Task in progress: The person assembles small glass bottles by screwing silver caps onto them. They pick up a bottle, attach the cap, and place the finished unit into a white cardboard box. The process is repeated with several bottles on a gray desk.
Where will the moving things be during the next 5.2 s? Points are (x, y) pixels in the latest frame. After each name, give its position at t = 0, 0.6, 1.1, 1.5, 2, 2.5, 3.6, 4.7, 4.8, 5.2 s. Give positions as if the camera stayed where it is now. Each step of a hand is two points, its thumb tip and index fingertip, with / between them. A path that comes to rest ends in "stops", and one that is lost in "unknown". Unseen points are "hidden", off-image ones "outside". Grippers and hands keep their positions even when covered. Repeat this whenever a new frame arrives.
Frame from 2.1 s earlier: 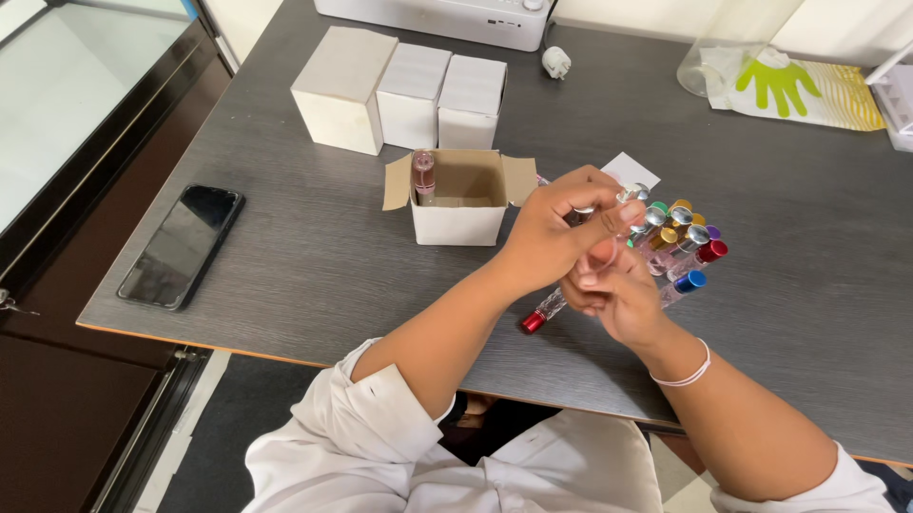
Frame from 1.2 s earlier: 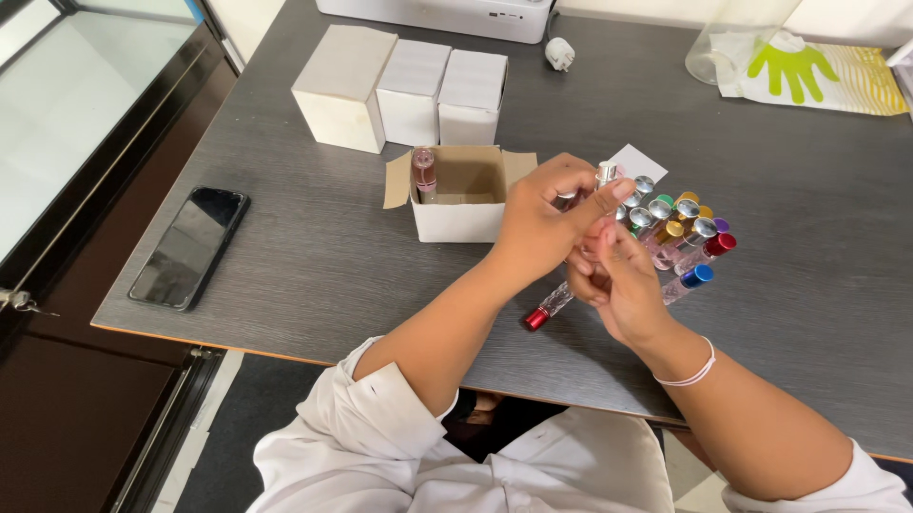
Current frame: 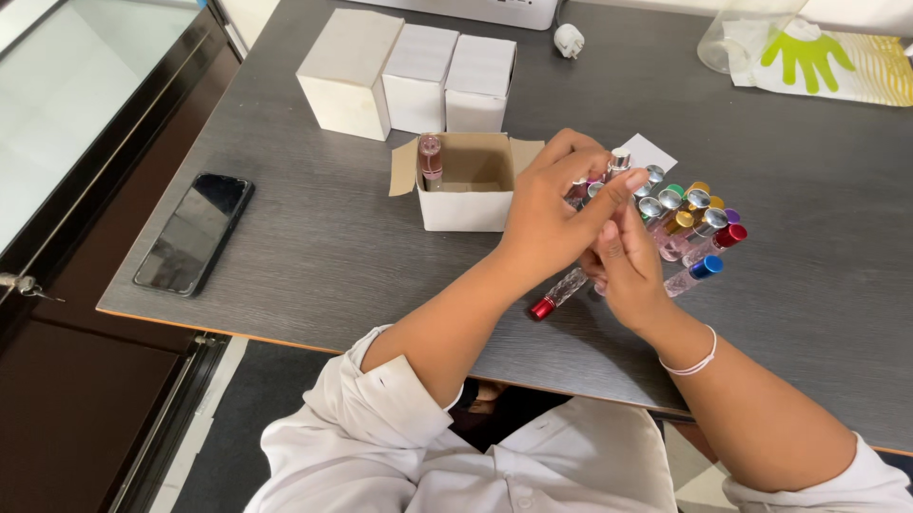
pink glass spray bottle: (615, 200) (630, 213) (613, 206) (630, 213) (631, 221) (632, 213) (631, 211) (643, 209) (645, 210) (619, 200)
silver cap: (576, 190) (585, 189) (576, 192) (594, 200) (598, 199) (604, 206) (595, 191) (593, 189) (598, 191) (581, 180)
left hand: (636, 174)/(601, 190) (640, 177)/(623, 206) (643, 182)/(598, 189) (658, 200)/(624, 210) (656, 196)/(638, 216) (666, 202)/(638, 195) (657, 193)/(635, 199) (655, 193)/(654, 191) (658, 196)/(657, 198) (647, 174)/(601, 179)
right hand: (611, 220)/(584, 212) (650, 199)/(626, 263) (585, 246)/(587, 203) (600, 239)/(598, 241) (621, 261)/(615, 270) (595, 231)/(595, 229) (606, 241)/(610, 243) (668, 192)/(629, 247) (678, 191)/(637, 255) (598, 222)/(590, 195)

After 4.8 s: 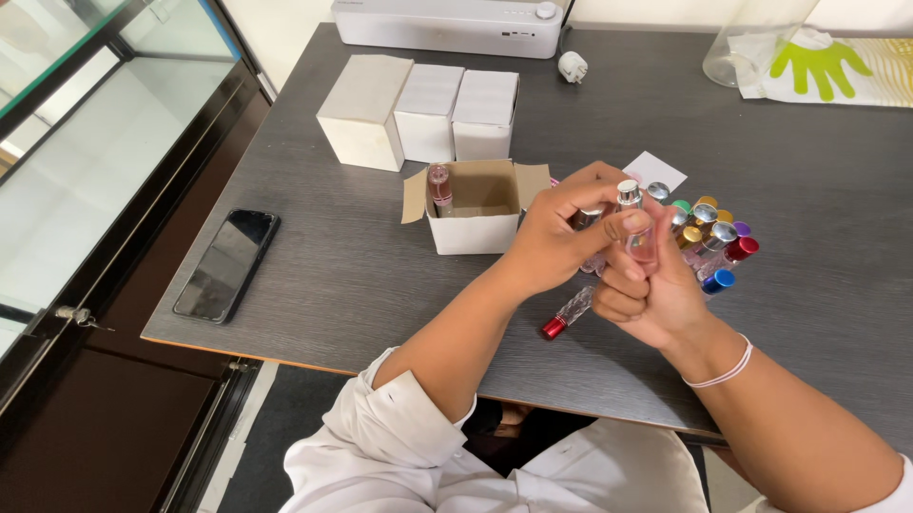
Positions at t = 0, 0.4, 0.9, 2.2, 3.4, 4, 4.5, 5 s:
pink glass spray bottle: (636, 232) (611, 224) (623, 225) (622, 234) (612, 217) (604, 211) (617, 210) (616, 213)
silver cap: (586, 217) (570, 207) (575, 208) (586, 217) (574, 199) (565, 201) (573, 201) (575, 199)
left hand: (643, 220)/(644, 222) (631, 200)/(589, 205) (633, 201)/(617, 215) (641, 215)/(619, 233) (621, 185)/(606, 210) (617, 182)/(578, 201) (624, 190)/(610, 205) (627, 190)/(617, 207)
right hand: (671, 212)/(634, 276) (596, 245)/(587, 219) (635, 232)/(604, 215) (590, 257)/(594, 272) (632, 223)/(590, 249) (600, 235)/(593, 211) (639, 225)/(599, 225) (642, 215)/(588, 246)

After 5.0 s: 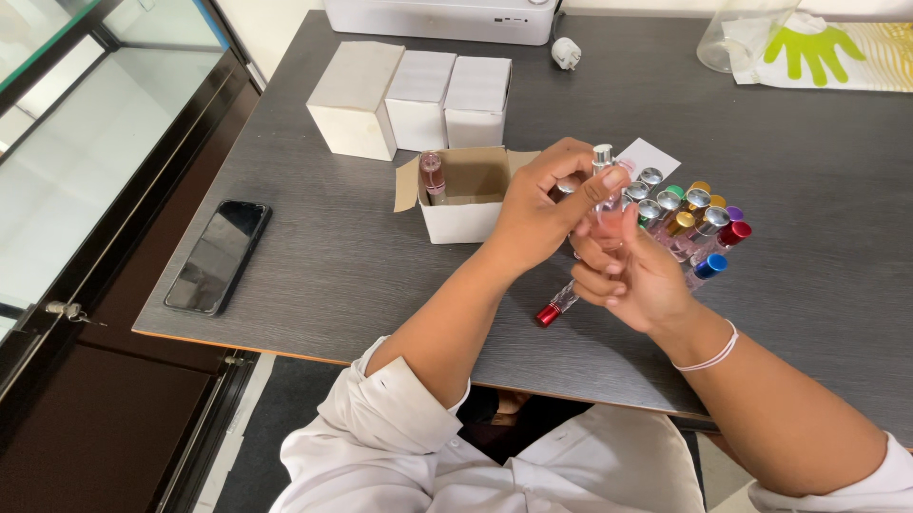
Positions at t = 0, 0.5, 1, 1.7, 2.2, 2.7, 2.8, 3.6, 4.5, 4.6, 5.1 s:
pink glass spray bottle: (608, 200) (593, 195) (595, 196) (587, 193) (604, 205) (602, 206) (602, 206) (617, 218) (615, 215) (615, 219) (621, 234)
silver cap: (566, 185) (550, 185) (555, 187) (544, 187) (563, 195) (562, 187) (562, 187) (578, 203) (578, 205) (578, 203) (585, 210)
left hand: (618, 175)/(609, 193) (606, 162)/(573, 193) (607, 171)/(602, 184) (599, 160)/(565, 185) (623, 179)/(602, 197) (612, 176)/(614, 185) (615, 175)/(613, 189) (636, 197)/(614, 218) (632, 195)/(598, 203) (635, 195)/(605, 208) (641, 217)/(633, 222)
right hand: (634, 202)/(581, 233) (589, 227)/(596, 195) (596, 223)/(576, 228) (586, 226)/(587, 201) (604, 226)/(593, 203) (623, 207)/(571, 220) (622, 205)/(574, 223) (583, 240)/(604, 275) (590, 234)/(599, 209) (586, 235)/(590, 215) (576, 255)/(580, 270)

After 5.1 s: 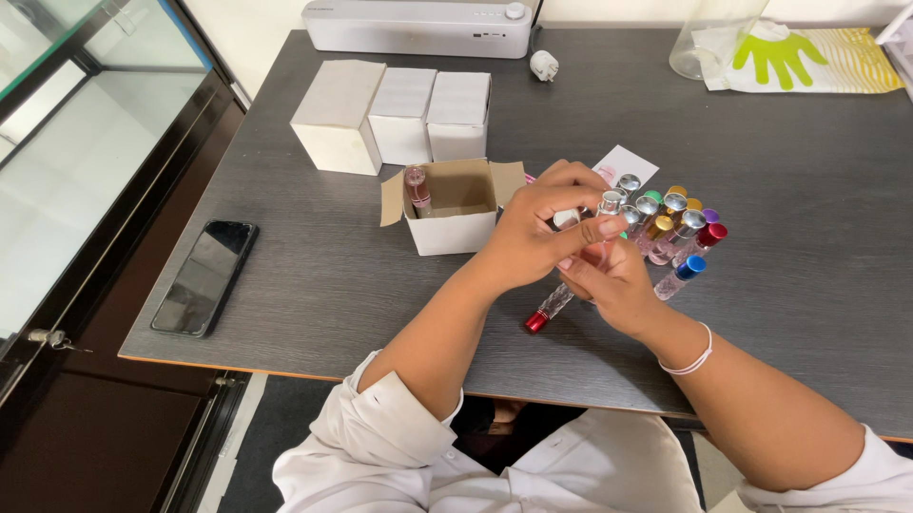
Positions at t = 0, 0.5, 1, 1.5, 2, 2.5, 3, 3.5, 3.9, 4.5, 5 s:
pink glass spray bottle: (602, 239) (594, 228) (603, 232) (600, 231) (589, 211) (592, 235) (573, 207) (585, 215) stops
silver cap: (565, 218) (555, 214) (561, 218) (566, 215) (550, 204) (554, 205) (539, 200) (547, 197) (543, 196) (544, 198) (536, 184)
left hand: (618, 223)/(611, 228) (613, 204)/(576, 206) (618, 214)/(598, 219) (618, 214)/(594, 230) (603, 189)/(577, 205) (604, 202)/(590, 221) (588, 179)/(547, 201) (605, 183)/(589, 203) (597, 173)/(578, 200) (606, 181)/(585, 208) (588, 172)/(588, 144)
right hand: (561, 261)/(565, 276) (565, 240)/(565, 231) (575, 235)/(582, 257) (570, 256)/(587, 282) (572, 228)/(562, 195) (602, 231)/(581, 270) (570, 226)/(559, 217) (596, 223)/(567, 243) (605, 208)/(555, 235) (598, 207)/(566, 245) (605, 202)/(579, 253)

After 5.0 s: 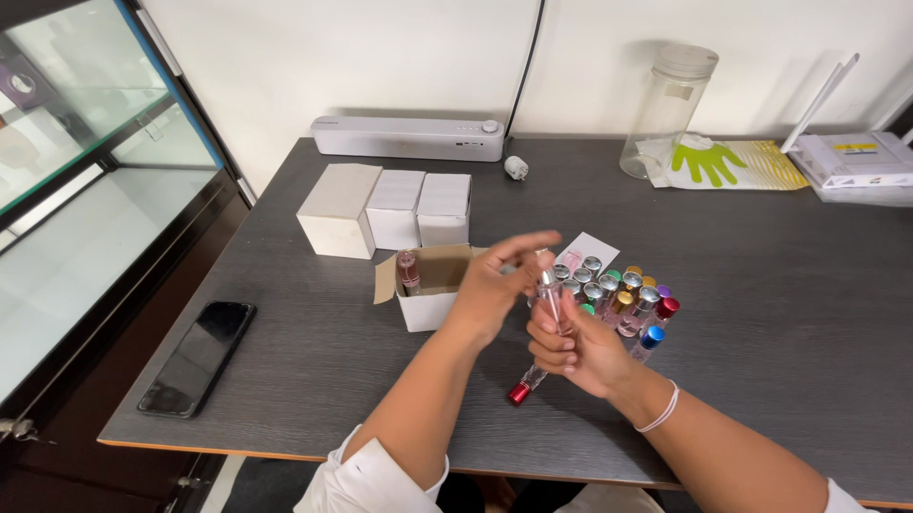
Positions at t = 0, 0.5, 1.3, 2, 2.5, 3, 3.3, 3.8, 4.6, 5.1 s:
pink glass spray bottle: (552, 299) (540, 313) (531, 325) (541, 327) (535, 354) (532, 344) (470, 300) (415, 269) (404, 277) (406, 282)
silver cap: (509, 269) (478, 264) (514, 310) (530, 313) (537, 380) (541, 386) (503, 323) (430, 292) hidden hidden
left hand: (551, 260)/(550, 236) (474, 218)/(500, 191) (535, 267)/(583, 283) (541, 262)/(588, 273) (528, 278)/(555, 286) (534, 328)/(559, 320) (450, 293)/(462, 266) (421, 277)/(415, 251) (420, 286)/(415, 270) (460, 260)/(449, 241)
right hand: (569, 284)/(551, 328) (549, 303)/(545, 348) (532, 330)/(550, 365) (534, 325)/(542, 361) (518, 372)/(512, 338) (527, 360)/(529, 340) (525, 341)/(536, 290) (495, 441)/(491, 398) (495, 430)/(495, 403) (497, 423)/(499, 402)

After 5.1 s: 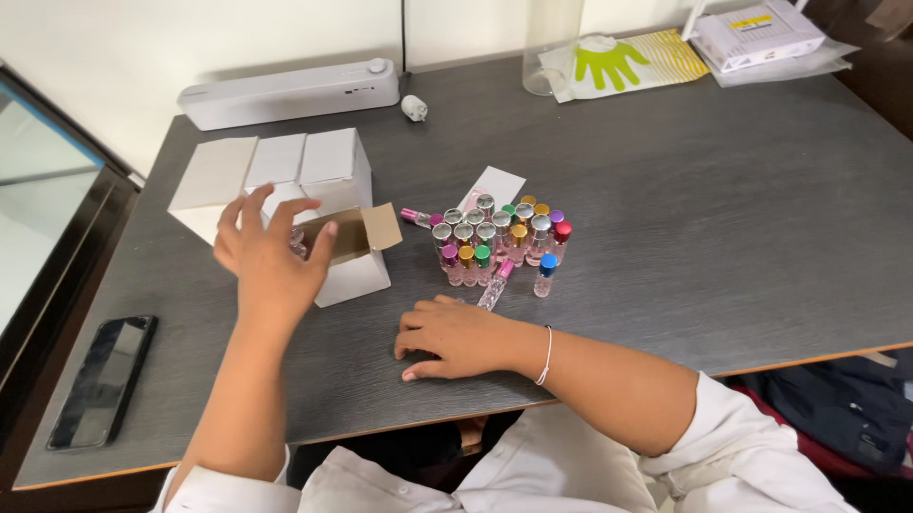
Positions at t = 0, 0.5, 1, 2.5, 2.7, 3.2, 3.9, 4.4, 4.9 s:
pink glass spray bottle: (485, 218) (484, 215) (482, 213) (371, 240) (381, 220) (408, 231) (382, 244) (384, 253) (383, 262)
silver cap: (485, 205) (485, 200) (484, 195) (378, 196) (378, 184) (390, 188) (329, 169) (334, 190) (333, 190)
left hand: (330, 228)/(314, 210) (496, 197)/(501, 200) (493, 197)/(493, 196) (347, 174)/(402, 164) (370, 187)/(387, 174) (383, 182)/(398, 168) (291, 168)/(329, 151) (291, 178)/(351, 172) (295, 176)/(351, 178)
right hand: (402, 380)/(407, 358) (405, 376)/(411, 355) (403, 376)/(413, 355) (430, 185)/(412, 209) (424, 208)/(412, 216) (415, 217)/(393, 219) (375, 251)/(382, 248) (382, 254)/(389, 277) (372, 286)/(381, 281)

